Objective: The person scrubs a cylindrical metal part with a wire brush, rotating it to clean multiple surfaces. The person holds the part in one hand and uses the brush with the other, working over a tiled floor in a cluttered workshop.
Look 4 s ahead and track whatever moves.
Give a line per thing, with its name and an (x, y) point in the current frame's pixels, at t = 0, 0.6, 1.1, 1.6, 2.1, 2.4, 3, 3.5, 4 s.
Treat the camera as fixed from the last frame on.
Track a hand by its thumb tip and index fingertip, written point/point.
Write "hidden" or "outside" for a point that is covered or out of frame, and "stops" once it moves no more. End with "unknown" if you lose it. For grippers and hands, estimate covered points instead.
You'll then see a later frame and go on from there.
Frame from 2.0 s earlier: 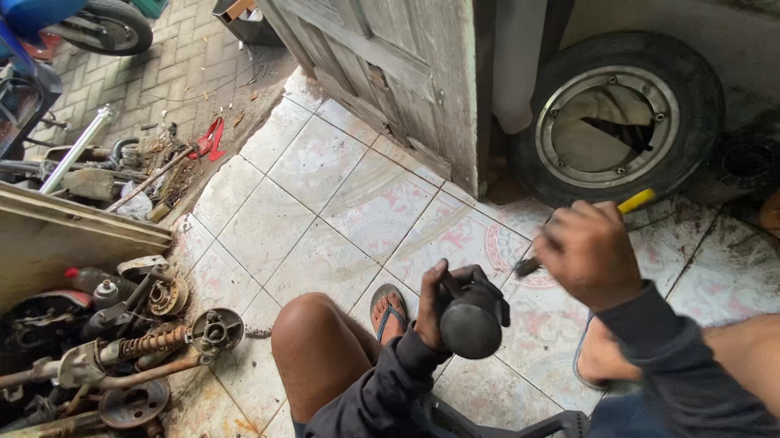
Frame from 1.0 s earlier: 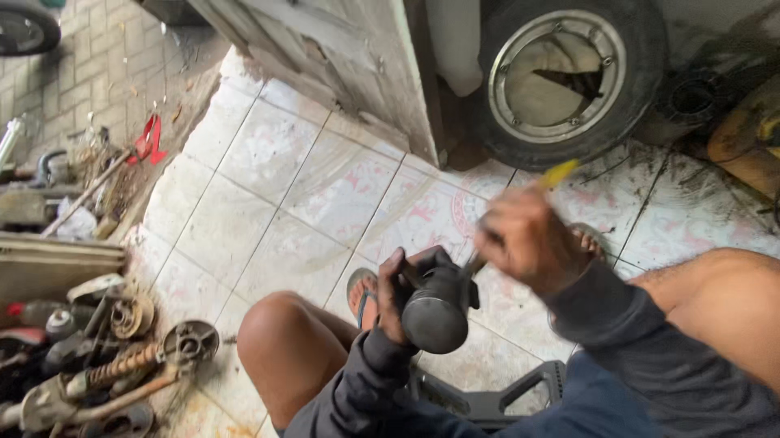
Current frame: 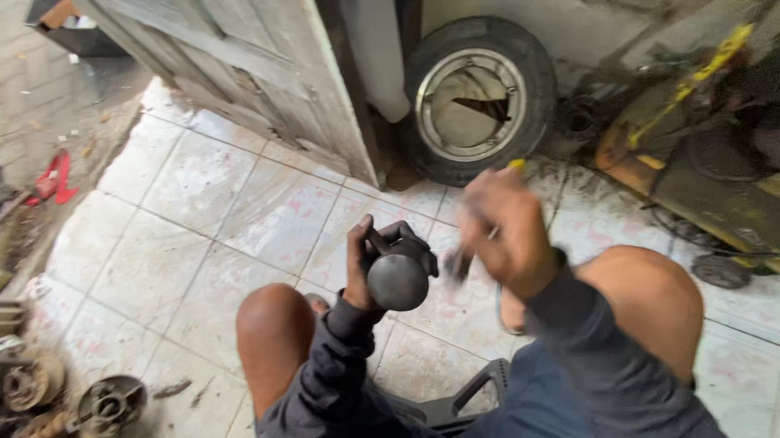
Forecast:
dark cylindrical metal piston: (399, 277) (428, 279) (425, 276) (421, 272) (423, 311) (435, 357) (426, 371) (426, 375) (413, 366)
yellow-handled wire brush: (485, 223) (505, 211) (542, 175) (508, 206) (537, 186) (546, 217) (510, 359) (528, 347) (507, 301)
left hand: (370, 215)/(422, 248) (397, 220)/(451, 242) (393, 206)/(457, 241) (385, 206)/(439, 237) (383, 249)/(429, 282) (392, 276)/(466, 319) (394, 297)/(452, 331) (387, 299)/(456, 330) (377, 285)/(433, 329)
right hand: (455, 213)/(474, 240) (479, 199)/(493, 225) (481, 182)/(513, 203) (461, 209)/(502, 241) (489, 185)/(492, 195) (504, 225)/(544, 261) (440, 387)/(494, 399) (463, 363)/(505, 377) (417, 361)/(451, 358)

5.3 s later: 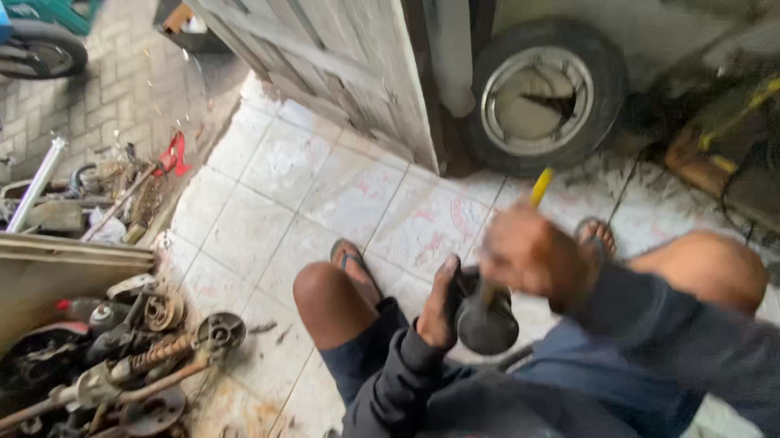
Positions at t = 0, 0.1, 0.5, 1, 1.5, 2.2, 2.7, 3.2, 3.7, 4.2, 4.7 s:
dark cylindrical metal piston: (485, 321) (482, 319) (490, 317) (483, 315) (485, 308) (489, 304) (490, 307) (497, 291) (512, 298) (502, 305) (513, 297)
yellow-handled wire brush: (511, 246) (536, 220) (536, 211) (563, 195) (565, 190) (573, 205) (560, 241) (551, 236) (567, 228) (608, 178) (617, 179)
left hand: (451, 259)/(505, 285) (451, 255)/(497, 294) (460, 257)/(505, 283) (454, 256)/(502, 285) (455, 245)/(500, 282) (462, 243)/(502, 276) (464, 246)/(493, 268) (473, 233)/(508, 236) (482, 286)/(478, 249) (471, 241)/(516, 274) (484, 228)/(520, 260)
right hand: (475, 257)/(504, 262) (493, 225)/(531, 242) (487, 231)/(524, 244) (514, 203)/(544, 219) (517, 204)/(543, 215) (522, 214)/(555, 227) (517, 264)/(532, 273) (502, 248)/(524, 258) (529, 247)/(543, 257) (548, 194)/(577, 206) (558, 190)/(588, 207)

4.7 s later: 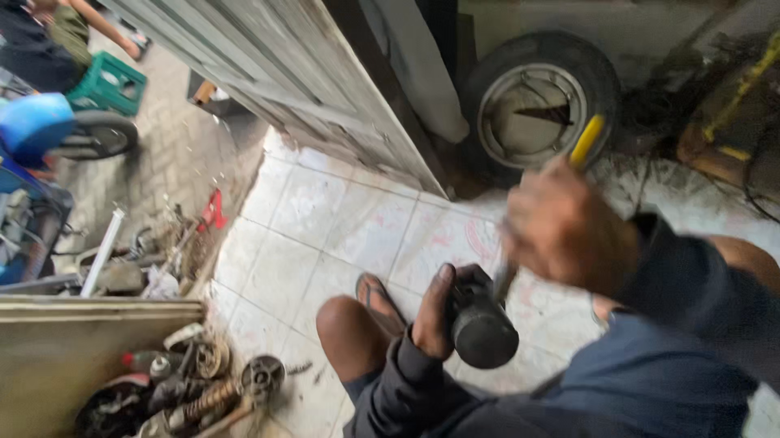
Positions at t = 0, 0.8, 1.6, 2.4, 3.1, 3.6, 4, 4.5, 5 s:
dark cylindrical metal piston: (483, 328) (497, 331) (478, 316) (443, 246) (442, 241) (442, 244) (430, 221) (443, 227) (453, 241)
yellow-handled wire brush: (547, 212) (546, 219) (538, 234) (535, 173) (514, 182) (507, 175) (505, 178) (505, 175) (483, 186)
left hand: (447, 266)/(488, 291) (458, 273)/(495, 289) (446, 258)/(484, 265) (425, 200)/(472, 203) (419, 202)/(456, 215) (418, 224)/(441, 213) (399, 201)/(450, 211) (422, 213)/(462, 217) (434, 211)/(467, 237)
right hand: (496, 228)/(529, 239) (505, 242)/(527, 264) (486, 258)/(513, 269) (528, 167)/(525, 157) (512, 191)/(508, 171) (509, 189)/(508, 167) (510, 198)/(505, 164) (508, 189)/(496, 163) (480, 185)/(468, 192)

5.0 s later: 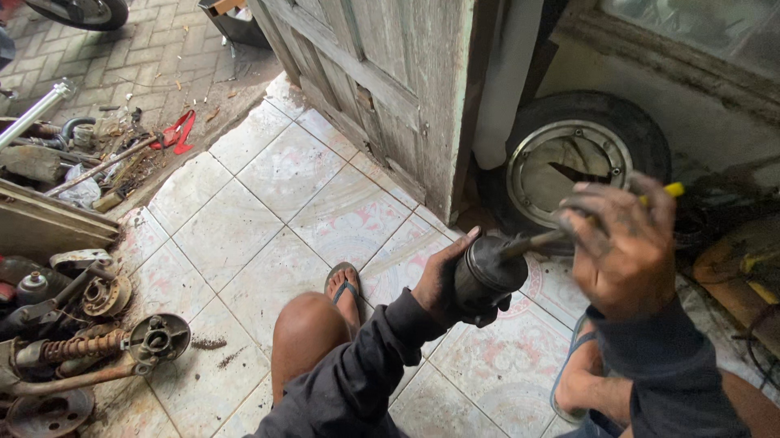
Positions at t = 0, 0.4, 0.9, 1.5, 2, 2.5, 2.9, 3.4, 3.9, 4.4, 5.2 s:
dark cylindrical metal piston: (489, 274) (496, 299) (499, 297) (502, 292) (502, 292) (488, 265) (477, 250) (479, 252) (482, 261) (486, 252) (483, 258)
yellow-handled wire brush: (585, 224) (559, 252) (557, 260) (606, 227) (601, 225) (590, 237) (618, 216) (578, 225) (566, 231) (570, 237) (602, 226)
left hand: (478, 228)/(510, 275) (498, 247)/(514, 312) (507, 246)/(526, 273) (499, 249)/(519, 298) (499, 249)/(518, 288) (466, 228)/(514, 259) (437, 226)/(499, 243) (439, 234)/(498, 244) (442, 241)/(505, 251) (453, 242)/(489, 239) (449, 251)/(479, 239)
right hand: (583, 220)/(557, 223) (551, 255)/(530, 255) (540, 259)/(529, 268) (599, 234)/(575, 237) (592, 223)/(565, 232) (589, 222)/(560, 226) (630, 214)/(587, 203) (586, 228)/(550, 208) (549, 215)/(539, 213) (569, 225)/(537, 217) (603, 220)/(572, 202)

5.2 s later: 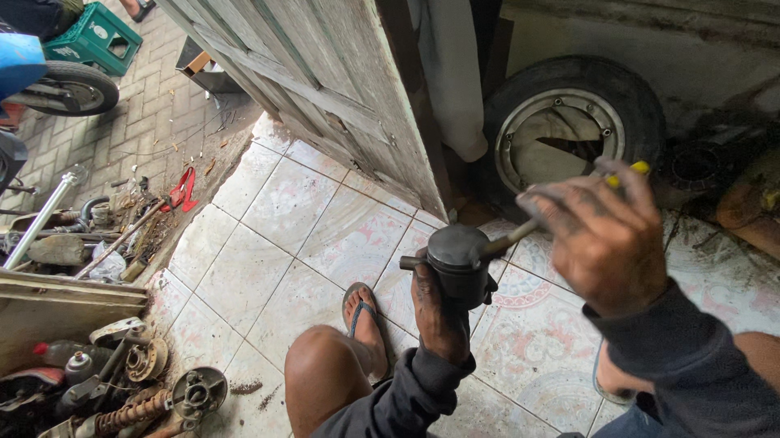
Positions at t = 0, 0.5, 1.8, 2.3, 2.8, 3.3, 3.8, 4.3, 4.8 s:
dark cylindrical metal piston: (458, 265) (459, 266) (453, 263) (465, 269) (465, 265) (454, 266) (451, 265) (443, 264) (485, 279)
yellow-handled wire brush: (561, 212) (559, 218) (563, 230) (564, 225) (557, 239) (565, 239) (555, 245) (582, 235) (577, 226)
left hand: (421, 266)/(453, 245) (419, 265)/(460, 250) (413, 265)/(433, 243) (421, 272)/(445, 250) (423, 263)/(454, 245) (415, 266)/(443, 247) (411, 267)/(433, 241) (398, 254)/(464, 254) (450, 276)/(504, 287)
right hand: (562, 205)/(524, 194) (542, 203)/(524, 200) (547, 211)/(521, 206) (543, 208)/(524, 200) (550, 228)/(511, 209) (551, 222)/(517, 209) (554, 235)/(512, 214) (605, 220)/(549, 203) (562, 240)/(542, 229)

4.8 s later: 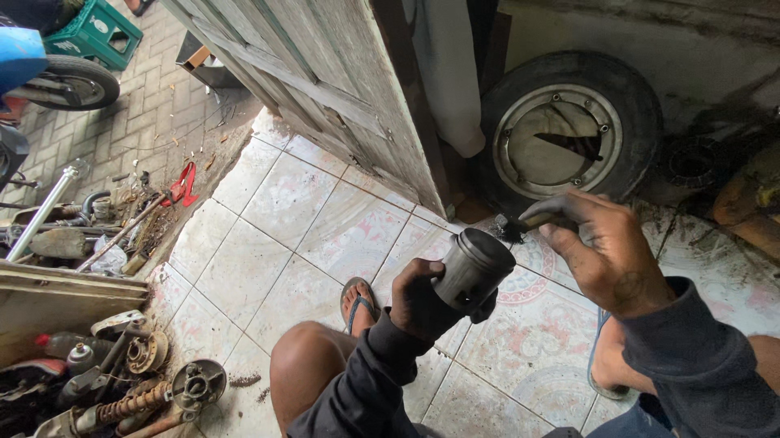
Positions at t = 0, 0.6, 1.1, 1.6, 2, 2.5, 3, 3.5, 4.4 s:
dark cylindrical metal piston: (473, 270) (455, 258) (453, 288) (451, 288) (458, 317) (464, 311) (471, 316) (481, 316) (480, 304)
yellow-handled wire brush: (561, 217) (547, 223) (524, 214) (517, 219) (488, 246) (493, 252) (515, 243) (518, 242) (549, 219)
left hand: (439, 268)/(492, 278) (424, 240)/(459, 244) (429, 252)/(439, 271) (433, 251)/(451, 264) (449, 259)/(459, 270) (450, 256)/(458, 268) (464, 292)/(465, 280) (489, 322)/(480, 282) (496, 326)/(477, 272)
right hand: (546, 230)/(527, 220) (536, 204)/(524, 236) (478, 210)/(509, 230) (478, 221)/(499, 237) (442, 258)/(464, 265) (445, 271)/(478, 272) (479, 256)/(494, 260) (475, 259)/(494, 262) (497, 235)/(522, 237)

